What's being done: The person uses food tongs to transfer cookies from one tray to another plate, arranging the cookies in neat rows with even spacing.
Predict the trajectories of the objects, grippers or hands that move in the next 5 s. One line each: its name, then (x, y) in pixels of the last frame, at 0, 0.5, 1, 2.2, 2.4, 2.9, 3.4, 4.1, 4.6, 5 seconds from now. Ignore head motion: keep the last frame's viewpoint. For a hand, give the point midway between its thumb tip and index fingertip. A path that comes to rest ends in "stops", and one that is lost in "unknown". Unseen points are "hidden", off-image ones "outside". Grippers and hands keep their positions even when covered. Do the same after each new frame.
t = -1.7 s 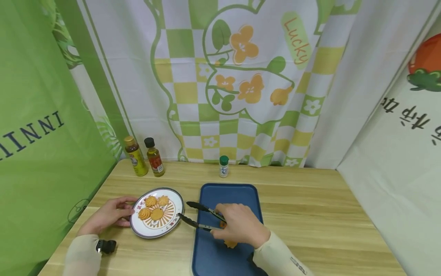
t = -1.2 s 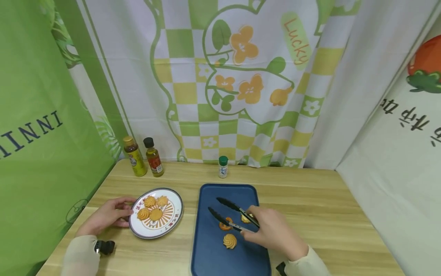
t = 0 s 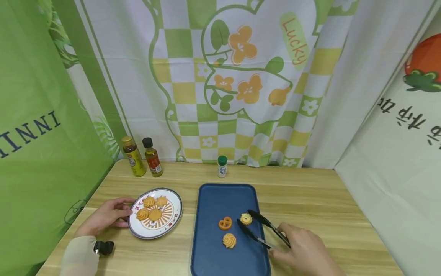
black-tipped metal tongs: (274, 238) (275, 240) (274, 240) (235, 221) (223, 220) (200, 215) (194, 214) (202, 218) (218, 221) (232, 227)
pale yellow ring cookie: (246, 219) (246, 219) (245, 219) (206, 208) (195, 208) (174, 208) (170, 208) stops
right hand: (275, 241) (276, 242) (275, 241) (237, 223) (225, 221) (205, 217) (201, 217) (205, 218) (221, 221) (234, 228)

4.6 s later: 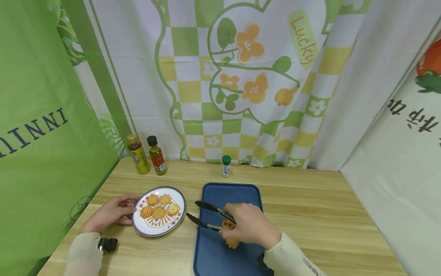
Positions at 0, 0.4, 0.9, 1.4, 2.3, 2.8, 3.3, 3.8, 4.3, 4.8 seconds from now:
black-tipped metal tongs: (221, 222) (236, 227) (253, 234) (255, 236) (259, 233) (258, 233) (250, 228) (228, 222) (199, 227) (179, 232)
pretzel-shaped cookie: (228, 224) (228, 224) (228, 224) (228, 224) (231, 220) (230, 219) (223, 215) (202, 211) (173, 219) (153, 224)
right hand: (224, 221) (238, 228) (256, 236) (259, 241) (262, 237) (261, 237) (255, 232) (231, 223) (208, 231) (188, 234)

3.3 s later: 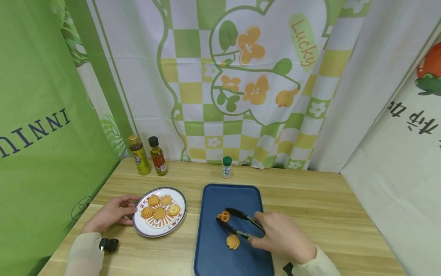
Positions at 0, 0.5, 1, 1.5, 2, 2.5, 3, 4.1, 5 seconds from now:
black-tipped metal tongs: (250, 228) (228, 222) (200, 227) (180, 232) (179, 232) (196, 234) (218, 243) (261, 260) (263, 262)
pretzel-shaped cookie: (223, 216) (202, 211) (174, 219) (154, 224) stops
right hand: (255, 233) (232, 224) (209, 231) (189, 234) (189, 236) (202, 236) (222, 246) (264, 260) (266, 264)

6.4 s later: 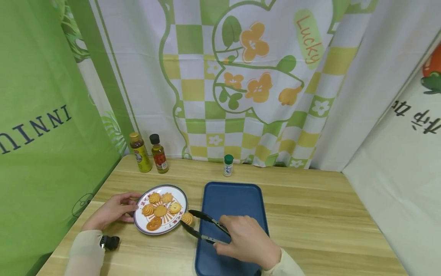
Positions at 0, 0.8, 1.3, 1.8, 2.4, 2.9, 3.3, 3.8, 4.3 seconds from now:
black-tipped metal tongs: (215, 232) (194, 228) (195, 228) (198, 233) (219, 231) (251, 219) (278, 219) (301, 226) (309, 230)
golden swirl cookie: (187, 219) (169, 218) stops
right hand: (221, 236) (204, 233) (204, 234) (206, 237) (224, 235) (254, 221) (280, 217) (302, 225) (311, 228)

